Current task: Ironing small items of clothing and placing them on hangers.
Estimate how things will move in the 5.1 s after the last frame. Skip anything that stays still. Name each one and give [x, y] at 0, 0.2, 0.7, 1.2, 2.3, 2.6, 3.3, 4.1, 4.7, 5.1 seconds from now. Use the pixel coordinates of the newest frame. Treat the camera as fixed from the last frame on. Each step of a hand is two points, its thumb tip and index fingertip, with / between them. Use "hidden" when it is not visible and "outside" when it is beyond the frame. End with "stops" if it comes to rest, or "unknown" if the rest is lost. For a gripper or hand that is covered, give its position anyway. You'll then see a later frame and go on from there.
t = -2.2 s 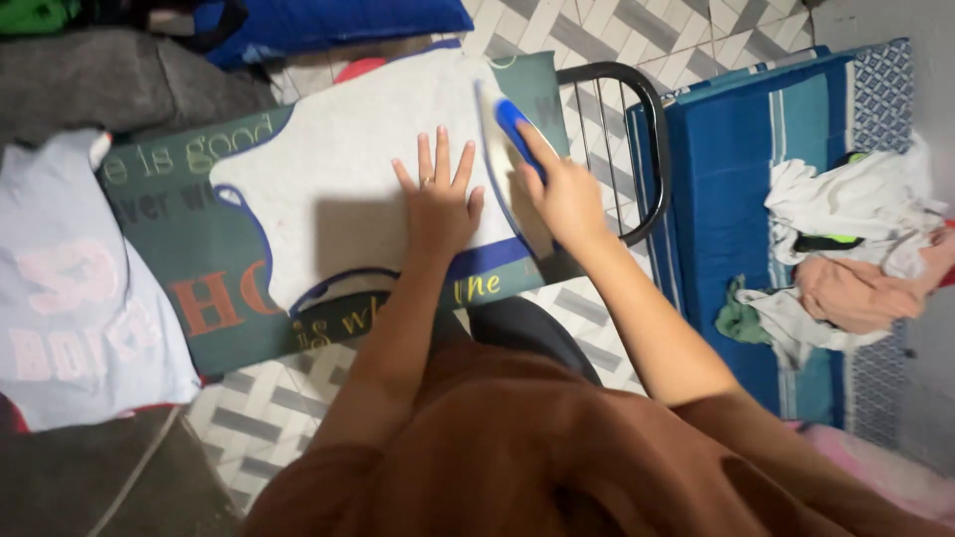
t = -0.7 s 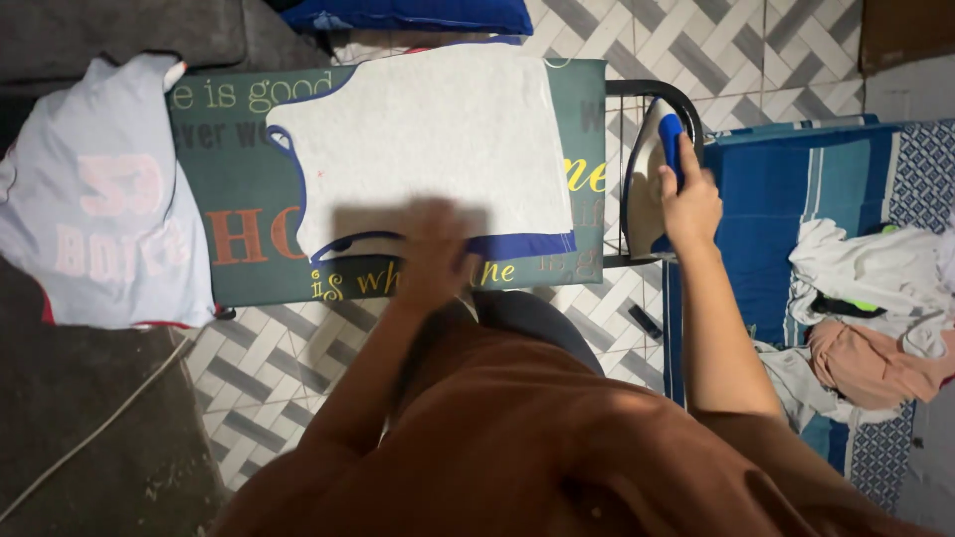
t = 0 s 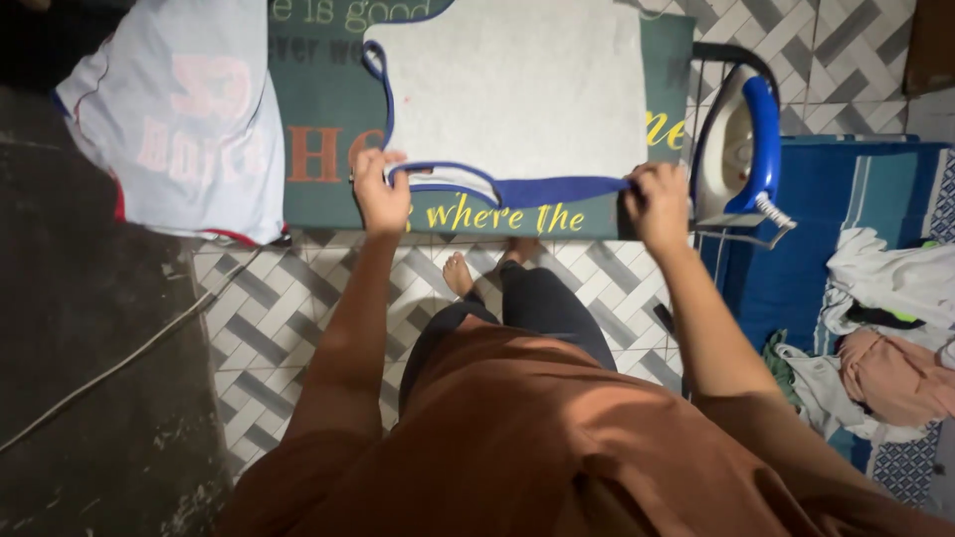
grey baseball-print tank top with blue trim: [507, 92] [506, 110] [519, 318] [505, 164] [504, 145] [502, 148] [498, 157] [500, 152] [499, 158] [493, 155]
blue and white clothes iron: [739, 145] [739, 145] [739, 145] [739, 145] [671, 97] [582, 72] [578, 73] [622, 82] [574, 77] [552, 65]
left hand: [405, 173]/[406, 155] [382, 188]/[383, 162] [324, 305]/[326, 236] [376, 77]/[361, 61] [483, 47]/[468, 40] [471, 50]/[467, 49] [461, 50]/[456, 52] [466, 33]/[456, 27] [472, 36]/[463, 45] [474, 35]/[462, 47]
right hand: [628, 195]/[628, 179] [630, 220]/[636, 212] [732, 237]/[743, 229] [636, 53]/[636, 50] [662, 65]/[679, 33] [561, 55]/[567, 21] [547, 54]/[560, 25] [603, 65]/[615, 34] [555, 65]/[565, 31] [540, 52]/[554, 19]

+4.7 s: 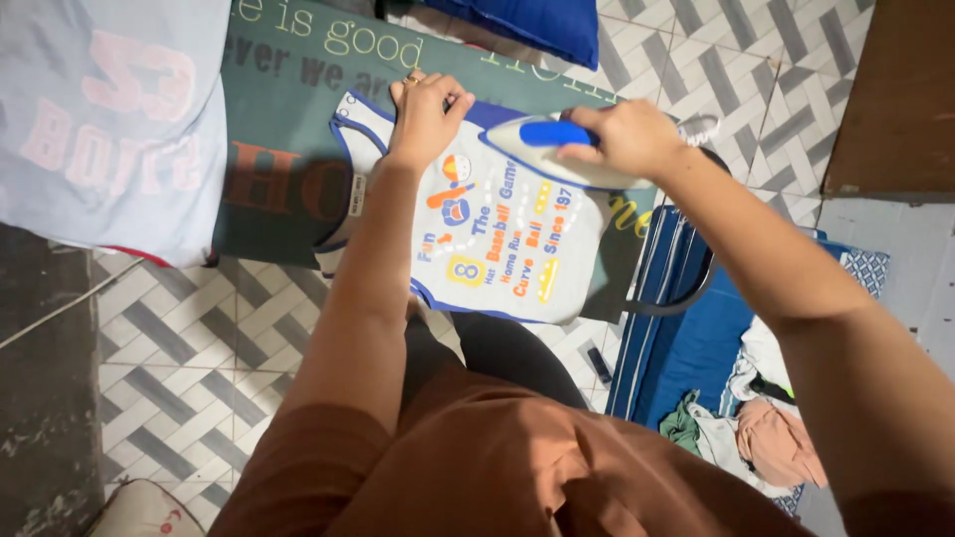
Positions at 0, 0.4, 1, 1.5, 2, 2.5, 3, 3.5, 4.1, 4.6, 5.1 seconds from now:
grey baseball-print tank top with blue trim: [477, 216] [472, 213] [479, 219] [484, 203] [480, 186] [519, 172] [500, 180] [512, 190] [523, 179] [529, 161] [515, 125]
blue and white clothes iron: [564, 149] [545, 134] [559, 144] [638, 167] [746, 257] [656, 234] [620, 218] [733, 265] [736, 227] [745, 216] [723, 223]
left hand: [470, 95]/[459, 101] [472, 94]/[457, 103] [476, 100]/[463, 110] [479, 99]/[466, 108] [638, 117]/[640, 102] [456, 162]/[437, 130] [394, 207]/[358, 188] [494, 292]/[471, 279] [499, 264]/[482, 263] [379, 57]/[332, 51] outside
right hand: [556, 153]/[568, 116] [543, 137]/[560, 102] [557, 145]/[574, 111] [628, 171]/[648, 138] [777, 255]/[779, 253] [672, 243]/[701, 193] [624, 197]/[634, 156] [758, 265]/[773, 250] [754, 199]/[773, 192] [758, 178]/[796, 157] [647, 36]/[673, 31]

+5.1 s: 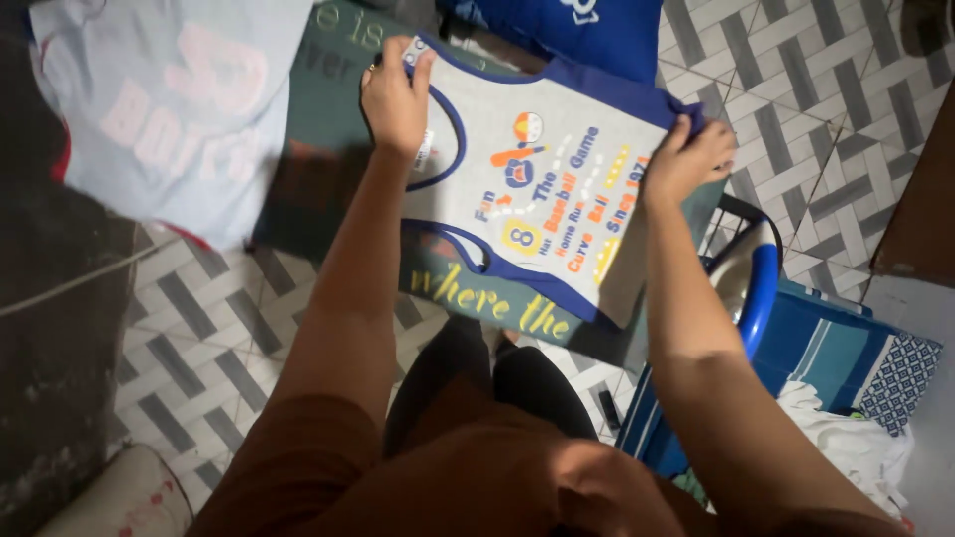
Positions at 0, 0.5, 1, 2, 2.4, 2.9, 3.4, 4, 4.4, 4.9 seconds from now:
grey baseball-print tank top with blue trim: [540, 179] [537, 172] [534, 206] [543, 212] [547, 211] [551, 200] [543, 199] [553, 202] [546, 206] [547, 207]
blue and white clothes iron: [746, 283] [746, 283] [746, 283] [746, 283] [728, 291] [567, 325] [553, 341] [538, 318] [647, 397] [567, 353]
left hand: [429, 50]/[411, 40] [472, 244]/[457, 242] [487, 251]/[472, 250] [486, 259]/[471, 262] [478, 247]/[483, 244] [475, 235]/[474, 222] [473, 237]/[471, 223] [475, 249]/[462, 233] [463, 256]/[464, 256] [466, 274]/[475, 259]
right hand: [677, 118]/[702, 118] [587, 297]/[630, 272] [624, 313]/[630, 311] [616, 329]/[632, 321] [736, 281]/[769, 247] [562, 307]/[552, 268] [550, 326]/[533, 289] [530, 297]/[522, 257] [648, 388]/[634, 348] [572, 329]/[554, 288]

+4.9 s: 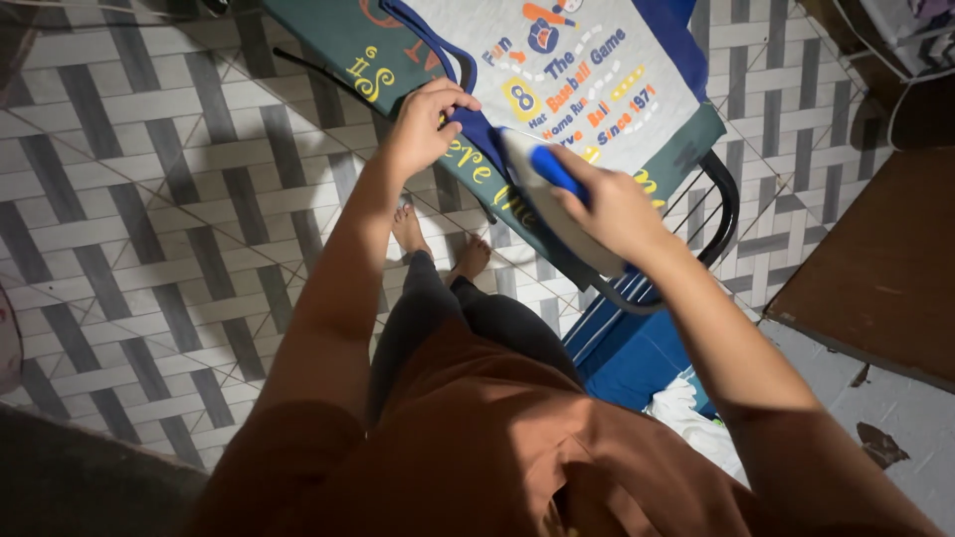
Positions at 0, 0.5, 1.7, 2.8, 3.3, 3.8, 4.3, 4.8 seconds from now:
grey baseball-print tank top with blue trim: [567, 78] [558, 75] [564, 81] [576, 110] [544, 285] [538, 170] [533, 170] [522, 192]
blue and white clothes iron: [555, 194] [502, 177] [657, 304] [755, 223] [755, 223] [755, 223] [705, 178] [598, 131]
left hand: [459, 128]/[476, 109] [447, 108]/[469, 99] [480, 150]/[485, 132] [534, 199]/[555, 165] [500, 189]/[500, 166] [520, 65]/[514, 59] [505, 81]/[504, 64] [500, 84]/[504, 74]
right hand: [557, 194]/[554, 145] [504, 184]/[502, 137] [652, 282]/[665, 257] [646, 249]/[647, 237] [707, 247]/[712, 229] [654, 151]/[680, 140] [695, 204]/[719, 184] [586, 139]/[602, 107]

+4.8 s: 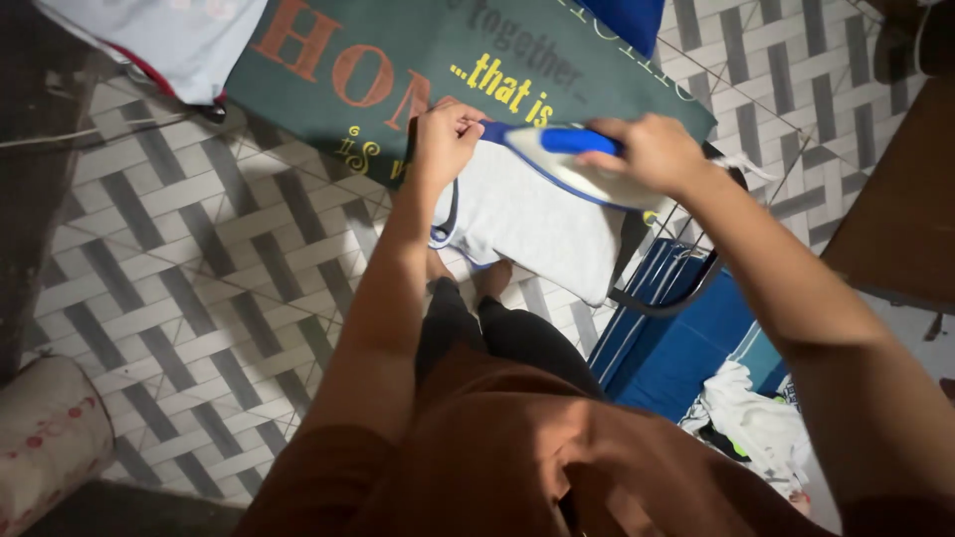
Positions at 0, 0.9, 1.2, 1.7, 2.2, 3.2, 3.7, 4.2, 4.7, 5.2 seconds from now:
grey baseball-print tank top with blue trim: [522, 216] [515, 204] [517, 203] [503, 202] [483, 106] outside [356, 46] [477, 12] [406, 31] [421, 43]
blue and white clothes iron: [582, 164] [717, 208] [693, 219] [660, 195] stops
left hand: [477, 125]/[480, 115] [461, 137]/[452, 122] [472, 253]/[442, 220] [364, 201]/[350, 184] outside outside outside [355, 70]/[381, 30] [299, 75]/[302, 68] [395, 98]/[381, 17]
right hand: [573, 165]/[582, 127] [692, 190]/[710, 171] [704, 202]/[713, 195] [648, 171]/[699, 151] [646, 73]/[671, 73] [600, 171]/[602, 154] [584, 50]/[589, 32] [373, 135]/[400, 68] [288, 152]/[295, 132] [508, 90]/[556, 63]

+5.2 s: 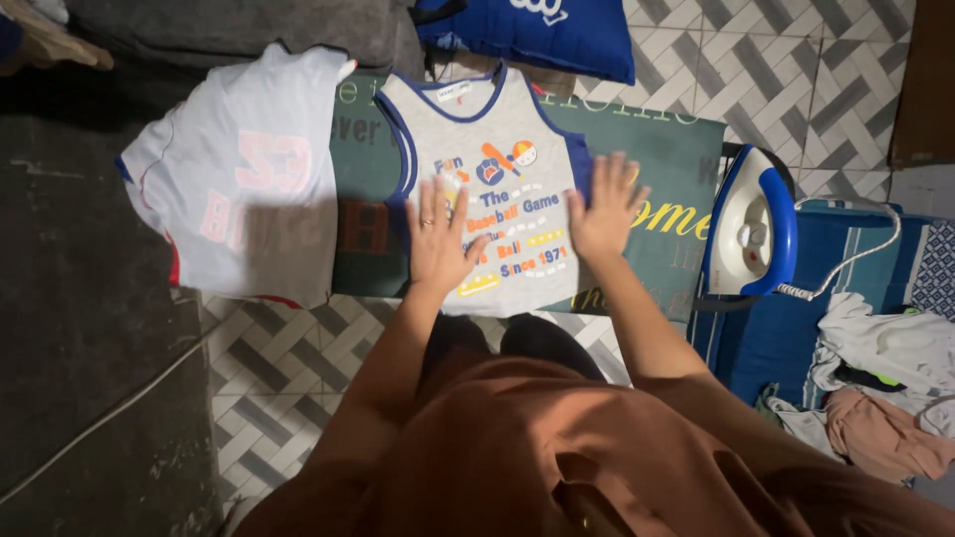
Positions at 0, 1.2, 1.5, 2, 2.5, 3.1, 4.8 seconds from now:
grey baseball-print tank top with blue trim: [492, 194] [523, 217] [537, 199] [479, 188] outside [520, 65] outside
green plastic hanger: hidden outside outside outside outside [640, 48] hidden
left hand: [487, 238]/[460, 191] [483, 147]/[480, 147] [502, 154]/[495, 146] [495, 100]/[444, 63] outside outside outside
right hand: [567, 192]/[597, 156] outside outside outside [727, 51]/[724, 22] [608, 109]/[603, 26] unknown

